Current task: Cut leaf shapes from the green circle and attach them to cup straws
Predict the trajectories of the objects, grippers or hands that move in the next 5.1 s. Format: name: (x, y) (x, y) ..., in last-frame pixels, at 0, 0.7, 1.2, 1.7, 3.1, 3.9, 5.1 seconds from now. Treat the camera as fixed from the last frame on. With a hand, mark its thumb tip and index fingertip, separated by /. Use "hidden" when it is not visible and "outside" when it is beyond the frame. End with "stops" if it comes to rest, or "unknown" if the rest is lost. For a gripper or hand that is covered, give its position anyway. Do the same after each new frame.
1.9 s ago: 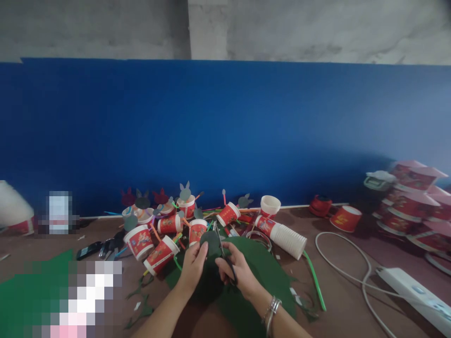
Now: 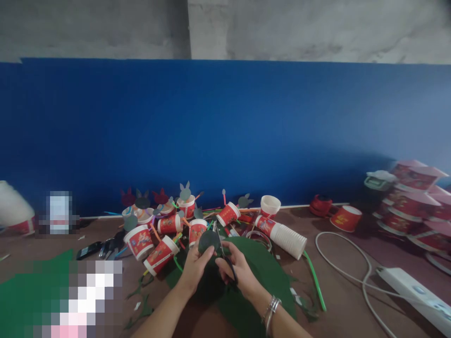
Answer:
left hand: (214, 246)/(214, 250) (213, 245)/(214, 255) (213, 246)/(213, 258) (210, 244)/(211, 256) (209, 243)/(214, 241) (210, 244)/(214, 241) (213, 245)/(215, 254)

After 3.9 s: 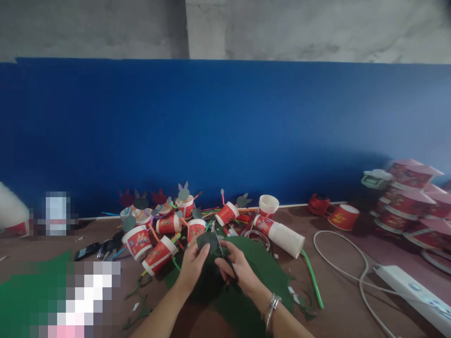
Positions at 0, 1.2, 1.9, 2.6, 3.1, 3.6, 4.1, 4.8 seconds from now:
left hand: (209, 244)/(213, 240) (211, 245)/(214, 254) (210, 246)/(211, 258) (209, 244)/(212, 252) (207, 243)/(212, 241) (213, 247)/(215, 246) (212, 246)/(213, 253) (211, 246)/(215, 249)

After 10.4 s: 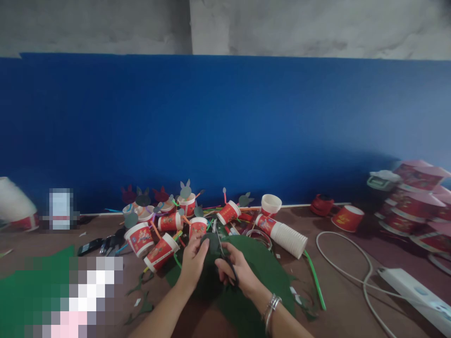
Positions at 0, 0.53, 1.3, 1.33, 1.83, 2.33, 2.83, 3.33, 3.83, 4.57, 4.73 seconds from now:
black-handled scissors: (224, 256) (223, 257) (223, 257) (223, 257) (223, 257) (222, 258) (221, 258) (222, 259) (238, 241) (221, 263) (225, 263)
small green felt leaf piece: (211, 243) (211, 243) (211, 244) (211, 244) (210, 244) (210, 245) (210, 246) (210, 246) (207, 240) (209, 280) (211, 281)
left hand: (208, 240)/(214, 240) (205, 237)/(210, 235) (206, 239)/(211, 239) (205, 238)/(211, 239) (206, 240)/(211, 240) (206, 240)/(211, 241) (205, 240)/(209, 243) (206, 241)/(209, 243) (207, 238)/(208, 240) (205, 283)/(211, 283) (205, 285)/(212, 282)
right hand: (214, 261)/(216, 247) (214, 261)/(215, 247) (213, 261)/(215, 248) (213, 261)/(215, 248) (213, 262)/(214, 251) (213, 263)/(213, 250) (213, 264)/(212, 251) (213, 266)/(213, 253) (229, 241)/(231, 235) (234, 280)/(223, 264) (233, 280)/(226, 263)

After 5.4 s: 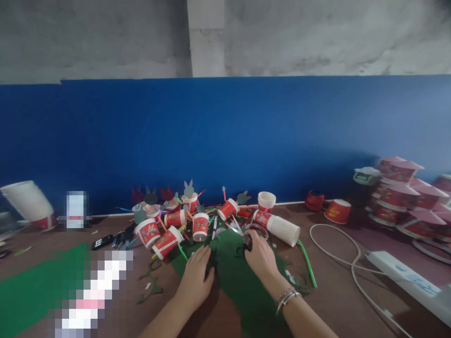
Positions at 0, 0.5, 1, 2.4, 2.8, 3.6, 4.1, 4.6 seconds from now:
black-handled scissors: (243, 237) (237, 246) (237, 249) (239, 245) stops
left hand: (209, 268)/(213, 250) (211, 272)/(215, 257) (207, 271)/(215, 262) (196, 265)/(210, 260) (206, 269)/(215, 265) (198, 275)/(214, 258) (190, 268)/(209, 260) (194, 269)/(213, 266)
right hand: (251, 251)/(245, 235) (238, 258)/(240, 241) (237, 258)/(241, 252) (219, 270)/(217, 271) (221, 274)/(218, 268) (230, 263)/(220, 259) (229, 273)/(214, 269) (227, 277)/(213, 274)

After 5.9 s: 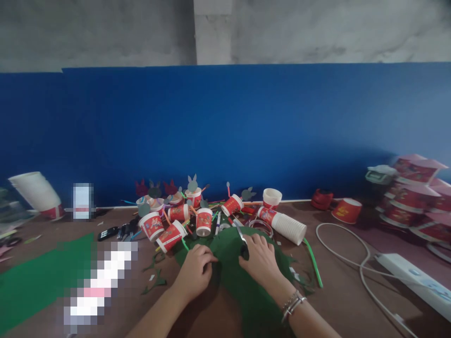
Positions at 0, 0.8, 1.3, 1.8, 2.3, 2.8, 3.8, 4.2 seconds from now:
black-handled scissors: (244, 244) (260, 240) (277, 277) stops
small green felt leaf piece: (213, 259) (215, 259) (218, 260) (219, 260) (217, 256) (206, 248) (212, 252) (212, 248)
large green felt circle: (254, 277) (254, 274) (267, 298) (268, 289) (263, 282) (258, 283) (268, 284) (268, 284)
left hand: (208, 263)/(219, 263) (219, 280)/(225, 257) (215, 272)/(224, 257) (214, 271)/(223, 252) (214, 271)/(227, 261) (198, 246)/(205, 239) (207, 253)/(213, 247) (205, 250)/(206, 240)
right hand: (244, 256)/(244, 238) (260, 240)/(259, 228) (278, 268)/(268, 260) (277, 252)/(273, 252) (273, 247)/(271, 246) (244, 245)/(240, 239) (217, 258)/(215, 250) (221, 248)/(221, 241)

